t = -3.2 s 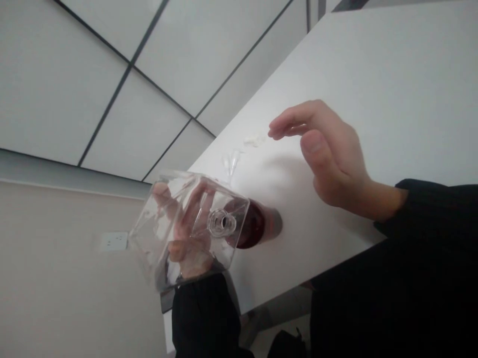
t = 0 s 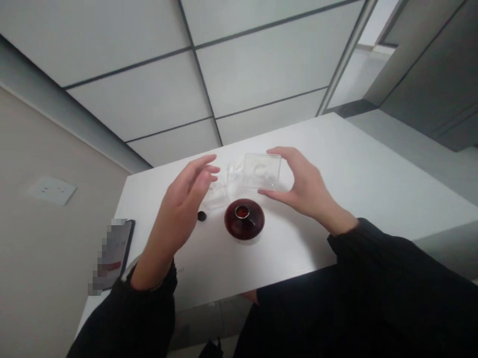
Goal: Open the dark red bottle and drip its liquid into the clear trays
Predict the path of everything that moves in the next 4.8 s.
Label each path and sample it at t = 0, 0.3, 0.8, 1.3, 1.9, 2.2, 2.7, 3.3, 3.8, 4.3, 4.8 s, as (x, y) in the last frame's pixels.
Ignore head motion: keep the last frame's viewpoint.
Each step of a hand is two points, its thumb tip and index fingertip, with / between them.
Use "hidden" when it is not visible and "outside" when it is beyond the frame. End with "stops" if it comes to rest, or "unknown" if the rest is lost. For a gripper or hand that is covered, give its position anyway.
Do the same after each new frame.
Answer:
clear square glass container: (262, 172) (250, 184) (244, 185) stops
small crumpled white tissue: hidden hidden (263, 163) (274, 158) (247, 212) (247, 231) (245, 205) (269, 182) (262, 160) stops
left hand: (212, 169)/(219, 159) (240, 233)/(222, 199) (247, 237)/(231, 203) (242, 238)/(224, 198) (246, 237)/(227, 201) (243, 237)/(228, 201) (248, 237)/(229, 200) (247, 238)/(229, 200) (242, 241)/(229, 197) (236, 240)/(227, 191) (220, 219)/(204, 182)
right hand: (256, 191)/(266, 157) (249, 196)/(255, 170) (270, 170)/(257, 160) (279, 162)/(275, 165) (263, 217)/(256, 216) (261, 241)/(257, 242) (260, 213)/(254, 209) (277, 186)/(273, 184) (261, 223)/(251, 195) (240, 248)/(235, 210) (236, 251)/(236, 208)

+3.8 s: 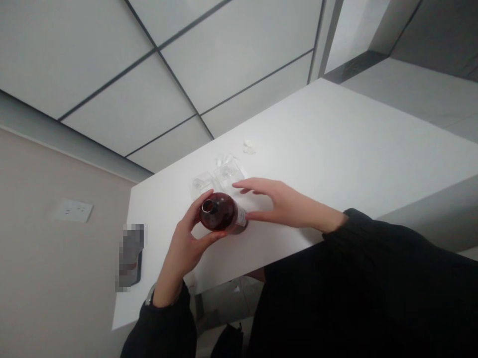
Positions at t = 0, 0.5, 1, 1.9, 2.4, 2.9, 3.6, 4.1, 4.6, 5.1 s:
dark red bottle: (223, 213) (222, 212) (227, 213) (256, 188) (249, 202) (261, 187) (258, 188) (255, 192) (254, 190) (251, 190)
clear square glass container: (202, 184) (202, 184) (202, 184) (215, 201) (212, 191) (216, 207) (231, 216) stops
left hand: (227, 231)/(211, 192) (221, 231)/(210, 187) (204, 215)/(185, 183) (217, 215)/(206, 192) (213, 204)/(197, 181) (217, 220)/(207, 195) (215, 225)/(212, 198) (176, 193)/(179, 193) (181, 193)/(179, 187) (170, 192)/(176, 187)
right hand: (245, 212)/(233, 186) (231, 238)/(223, 203) (225, 241)/(221, 201) (243, 211)/(252, 178) (238, 224)/(243, 187) (247, 210)/(256, 171) (252, 203)/(254, 170) (256, 196)/(248, 172) (261, 190)/(243, 171) (264, 187)/(239, 172)

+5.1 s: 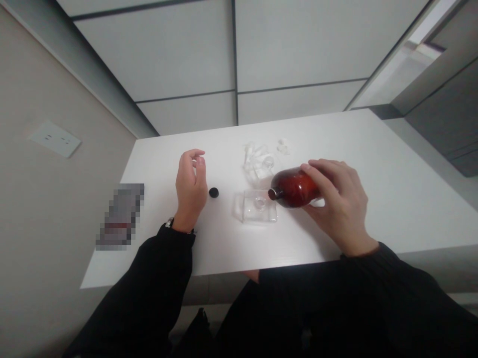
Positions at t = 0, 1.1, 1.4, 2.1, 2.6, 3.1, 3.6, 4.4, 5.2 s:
left hand: (199, 158)/(205, 156) (199, 158)/(206, 155) (200, 157)/(206, 156) (200, 157)/(207, 156) (199, 158)/(206, 155) (199, 157)/(206, 155) (199, 157)/(206, 156) (200, 156)/(207, 156) (203, 154)/(209, 167)

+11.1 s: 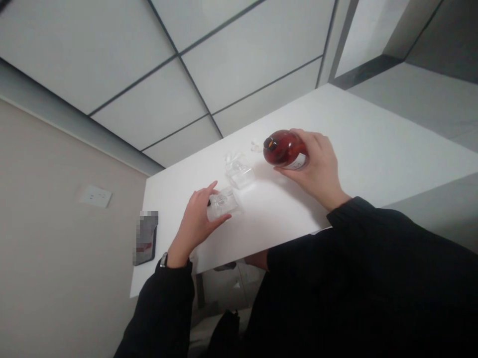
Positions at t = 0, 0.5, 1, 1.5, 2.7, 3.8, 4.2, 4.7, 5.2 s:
dark red bottle: (285, 150) (284, 152) (284, 151) (284, 151) (279, 157) (266, 168) stops
clear square glass container: (241, 174) (241, 174) (241, 186) (242, 194) (242, 202) (243, 196) stops
left hand: (228, 214)/(218, 182) (234, 183)/(222, 153) (238, 194)/(231, 160) (237, 206)/(234, 174) (238, 212)/(234, 187) unknown
right hand: (274, 167)/(288, 132) (276, 167)/(287, 133) (277, 166)/(287, 132) (277, 166)/(288, 132) (275, 170)/(281, 139) (268, 176)/(261, 149) (270, 176)/(254, 157) (275, 172)/(253, 156) (277, 172)/(251, 158)

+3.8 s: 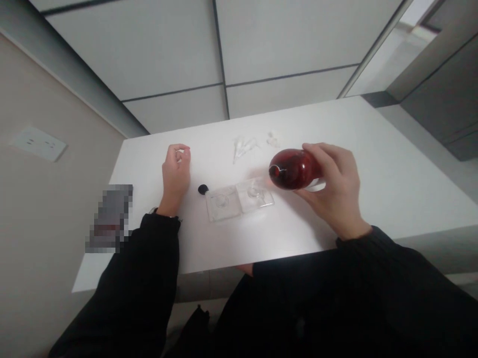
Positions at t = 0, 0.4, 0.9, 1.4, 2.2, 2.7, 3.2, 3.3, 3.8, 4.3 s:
right hand: (290, 178)/(303, 144) (290, 179)/(290, 151) (299, 176)/(292, 151) (301, 176)/(290, 152) (302, 176)/(286, 152) (301, 175)/(285, 153) (301, 175)/(285, 153) (302, 175)/(286, 152) (305, 172)/(288, 152) (302, 171)/(289, 153)

